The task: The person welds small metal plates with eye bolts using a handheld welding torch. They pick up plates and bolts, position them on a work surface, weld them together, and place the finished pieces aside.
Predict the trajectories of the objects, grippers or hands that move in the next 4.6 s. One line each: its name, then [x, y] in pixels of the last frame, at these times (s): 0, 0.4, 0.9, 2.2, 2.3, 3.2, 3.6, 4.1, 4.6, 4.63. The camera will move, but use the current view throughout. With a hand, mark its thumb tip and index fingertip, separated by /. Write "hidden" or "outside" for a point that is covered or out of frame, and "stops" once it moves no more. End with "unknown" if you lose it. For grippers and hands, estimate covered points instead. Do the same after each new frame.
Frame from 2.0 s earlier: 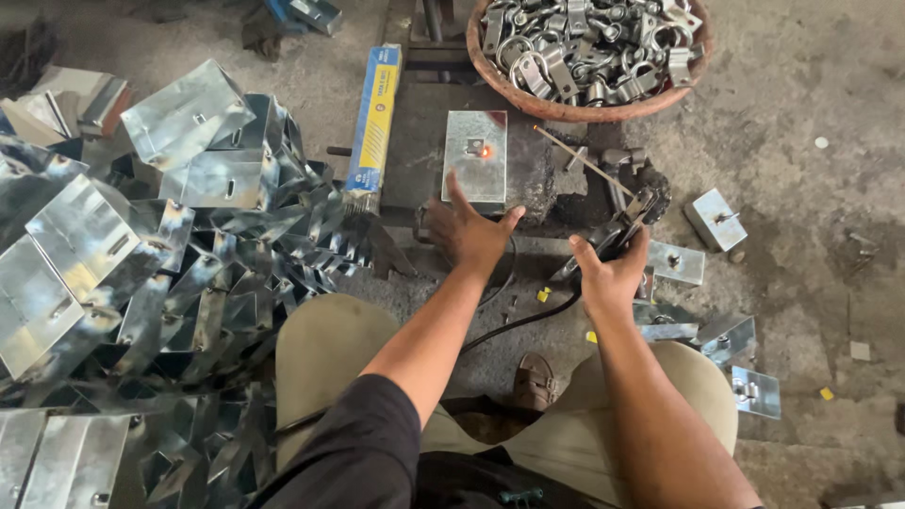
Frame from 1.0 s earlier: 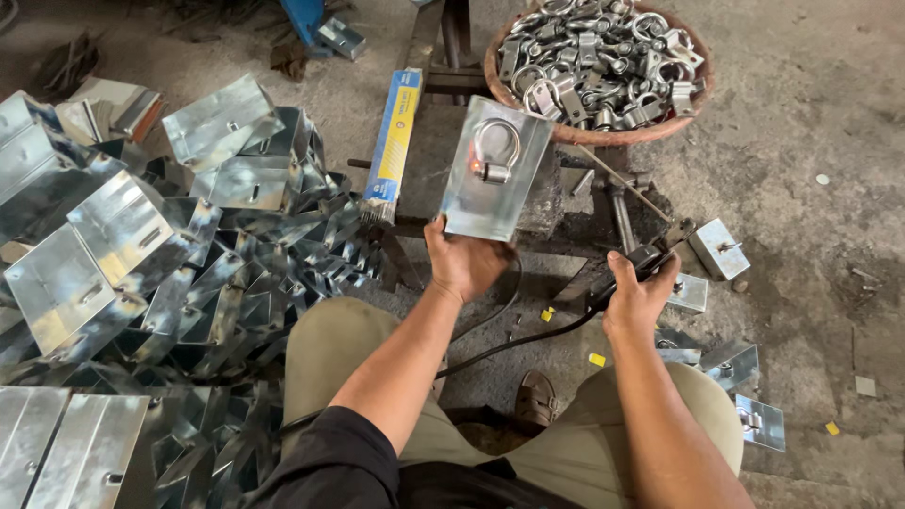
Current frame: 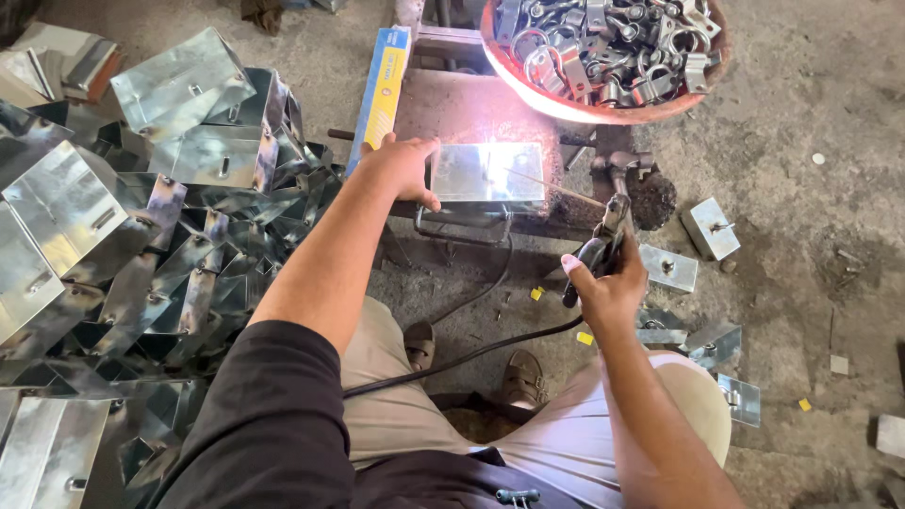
welding electrode holder with rod: [600, 249] [599, 247] [597, 244] [608, 243] [591, 248] [436, 262] [436, 260] [440, 257] stops
left hand: [434, 214]/[435, 137] [433, 214]/[434, 137] [435, 211]/[433, 138] [492, 292]/[475, 259] [494, 315]/[485, 286] [514, 330]/[515, 313] [517, 332]/[520, 315] [521, 331]/[526, 315] stops
right hand: [569, 257]/[599, 232] [568, 256]/[595, 229] [563, 256]/[594, 224] [586, 247]/[606, 230] [570, 257]/[584, 237] [435, 287]/[439, 241] [436, 282]/[440, 237] [438, 279]/[443, 232] stops

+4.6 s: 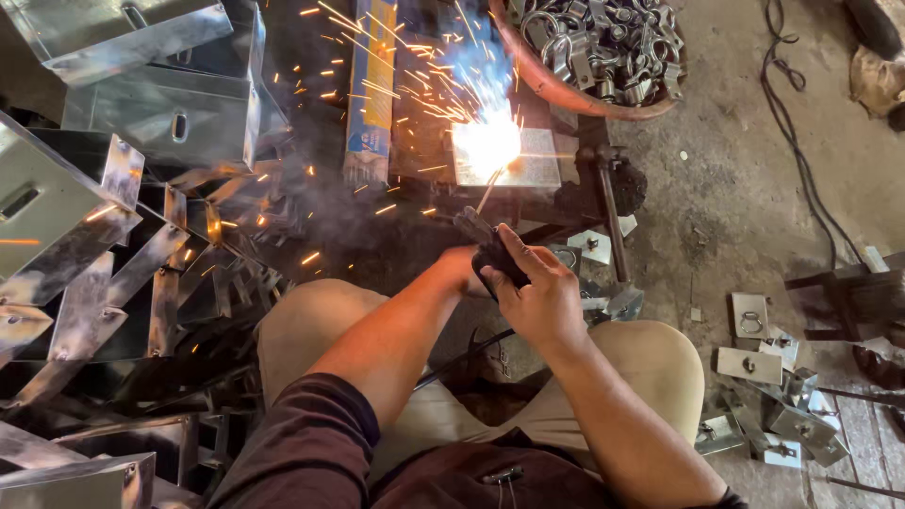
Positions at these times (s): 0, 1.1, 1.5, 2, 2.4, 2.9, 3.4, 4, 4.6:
welding electrode holder with rod: [492, 247] [669, 399] [642, 419] hidden hidden hidden hidden hidden hidden
metal box plate with ring: [506, 158] [494, 149] [538, 139] [860, 356] [822, 428] hidden hidden hidden hidden
slotted metal box plate: [50, 205] [50, 205] [50, 205] [50, 205] [50, 205] [50, 205] outside [471, 176] [473, 203]
left hand: [503, 316]/[501, 299] [463, 197]/[460, 88] [557, 184]/[573, 106] outside [698, 290]/[713, 238] [332, 15]/outside outside [452, 157]/[437, 174] [523, 153]/[489, 150]
right hand: [487, 270]/[502, 223] [667, 392]/[639, 383] [656, 413]/[646, 423] [653, 424]/[646, 439] [712, 395]/[700, 406] [722, 247]/[718, 259] [573, 230]/[570, 233] [544, 237]/[541, 242] [524, 256]/[523, 252]

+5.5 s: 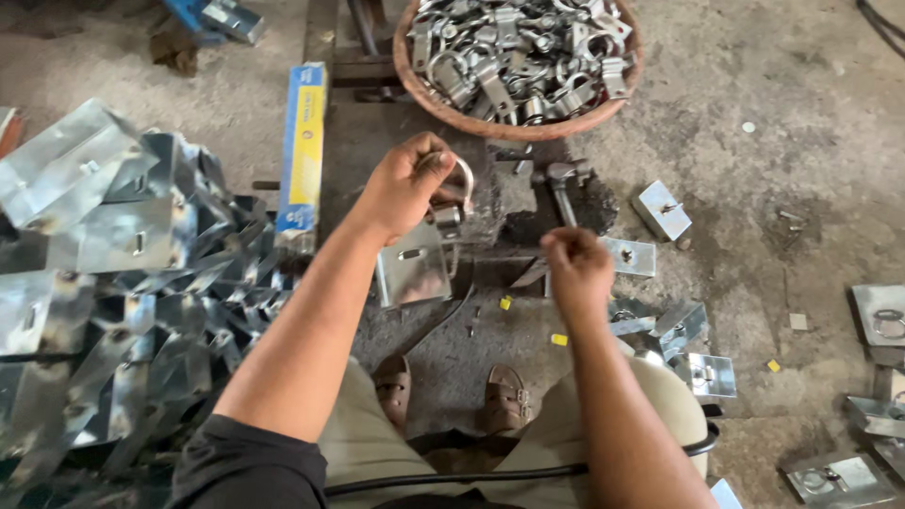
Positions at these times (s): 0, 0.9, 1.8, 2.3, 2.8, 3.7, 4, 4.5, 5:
welding electrode holder with rod: hidden hidden hidden hidden hidden [852, 337] [779, 275] [581, 275] [532, 275]
slotted metal box plate: [413, 263] [419, 254] [425, 249] [380, 201] [421, 205] [423, 206] [422, 200] stops
eye bolt ring with bracket: [448, 195] [426, 224] [431, 228] [386, 155] [423, 196] [427, 190] stops
metal-handled hammer: [566, 212] [591, 192] [515, 245] [561, 235] [558, 247] stops
left hand: [453, 156]/[454, 166] [426, 194]/[430, 199] [422, 200]/[418, 177] [410, 212]/[401, 216] [426, 208]/[422, 183] [428, 187]/[417, 175] [419, 181]/[420, 174] stops
right hand: [549, 238]/[551, 237] [602, 259]/[593, 257] [565, 295]/[579, 280] [594, 277]/[611, 254] [671, 292]/[682, 275] [854, 355]/[865, 328] [870, 293]/[771, 273] [551, 283]/[584, 266] [495, 295]/[534, 257]

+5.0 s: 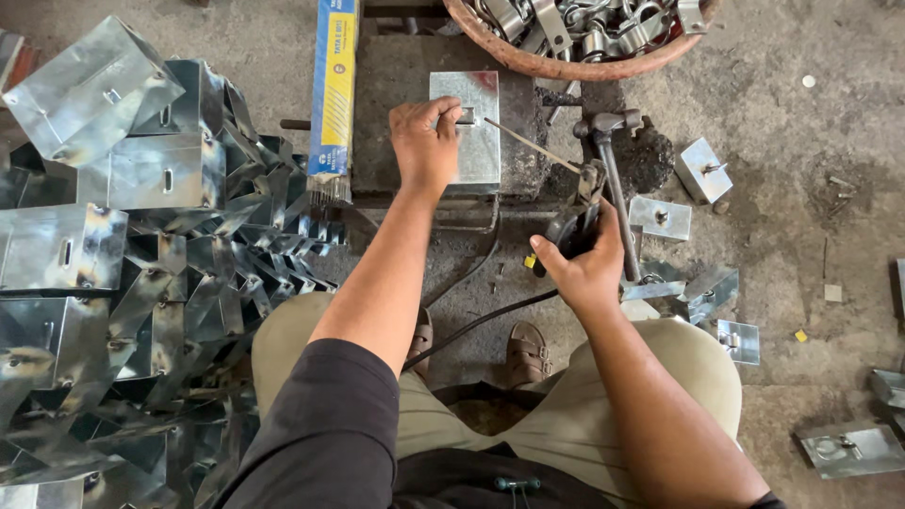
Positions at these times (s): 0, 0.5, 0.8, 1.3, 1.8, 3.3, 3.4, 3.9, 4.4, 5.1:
welding electrode holder with rod: [577, 219] [563, 223] [565, 222] [560, 223] [563, 223] [633, 220] [641, 217] [645, 226] [612, 213] [585, 221]
slotted metal box plate: [467, 130] [467, 129] [467, 130] [467, 128] [468, 127] [449, 132] [462, 142] [469, 145] [467, 164] [470, 156]
eye bolt ring with bracket: [464, 117] [465, 116] [465, 117] hidden hidden [475, 143] [470, 131] [476, 133] [471, 159] hidden
left hand: [453, 112]/[455, 104] [456, 112]/[456, 104] [456, 113]/[458, 107] [449, 116]/[456, 106] [446, 117]/[454, 108] [404, 158]/[395, 147] [388, 179]/[434, 171] [402, 193]/[454, 175] [402, 207]/[398, 122] [404, 208]/[400, 124]
right hand: [537, 238]/[580, 201] [524, 239]/[573, 195] [524, 239]/[571, 199] [523, 238]/[559, 205] [526, 240]/[562, 202] [592, 220]/[630, 202] [603, 220]/[641, 197] [608, 226]/[653, 200] [572, 235]/[615, 198] [556, 239]/[590, 197]

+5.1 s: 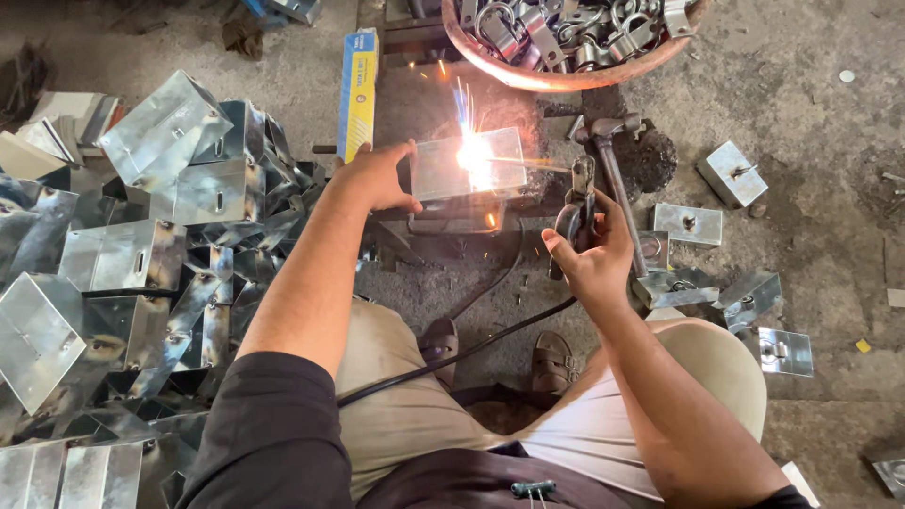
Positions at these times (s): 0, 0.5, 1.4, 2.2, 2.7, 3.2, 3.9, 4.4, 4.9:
welding electrode holder with rod: [577, 215] [576, 217] [574, 215] [444, 280] [447, 259] [450, 252] [451, 250] [520, 221] [881, 366]
slotted metal box plate: [470, 164] [470, 162] [466, 162] [430, 182] [430, 182] [430, 182] [430, 182] [430, 182] [485, 171]
eye bolt ring with bracket: hidden hidden hidden [432, 179] hidden hidden hidden hidden [454, 170]
left hand: [415, 217]/[410, 143] [418, 214]/[413, 141] [420, 212]/[411, 136] [558, 317]/[564, 285] [562, 312]/[569, 284] [561, 312]/[569, 288] [560, 309]/[568, 290] [553, 312]/[551, 282] [473, 200]/[438, 141]
right hand: [550, 234]/[581, 192] [548, 233]/[582, 193] [547, 231]/[582, 193] [458, 301]/[458, 276] [457, 277]/[458, 250] [460, 269]/[459, 242] [463, 267]/[460, 241] [513, 234]/[543, 187] outside/[880, 339]

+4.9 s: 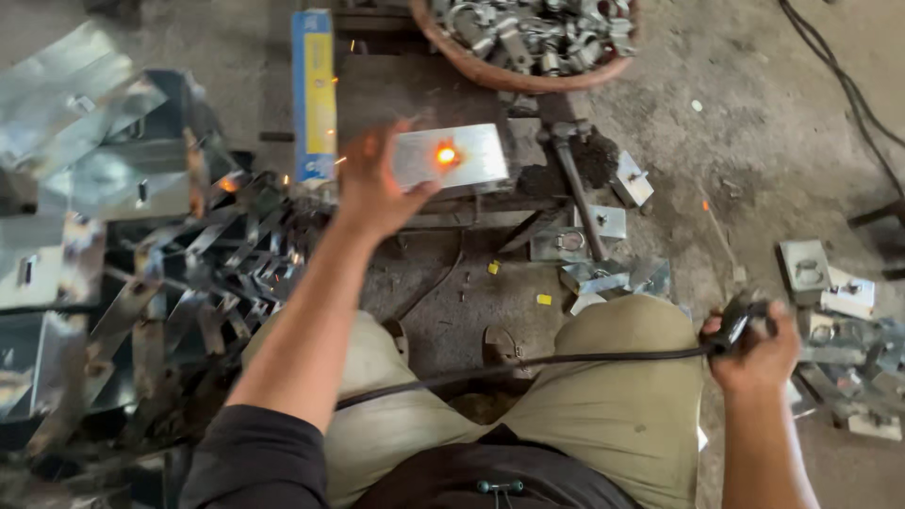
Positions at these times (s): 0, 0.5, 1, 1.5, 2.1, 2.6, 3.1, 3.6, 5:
welding electrode holder with rod: [738, 322] [658, 403] hidden hidden hidden hidden hidden hidden hidden
slotted metal box plate: [448, 158] [409, 140] [798, 279] [709, 353] stops
slotted metal box plate: outside outside outside outside outside outside [336, 184] [469, 201] [442, 172]
eye bolt ring with bracket: [447, 153] [479, 136] hidden hidden hidden hidden hidden hidden hidden
left hand: [435, 187]/[402, 123] [404, 176]/[397, 141] outside [563, 242]/[557, 211] [233, 175]/[196, 154] outside [258, 156]/[268, 168] [427, 229]/[424, 228] [607, 56]/[588, 27]
right hand: [781, 305]/[736, 303] [672, 390]/[660, 395] [681, 401]/[677, 414] [743, 368]/[735, 378] [702, 192]/[697, 211] [571, 196]/[574, 210] [548, 220]/[543, 234] [538, 215]/[538, 231] [484, 251]/[481, 234]

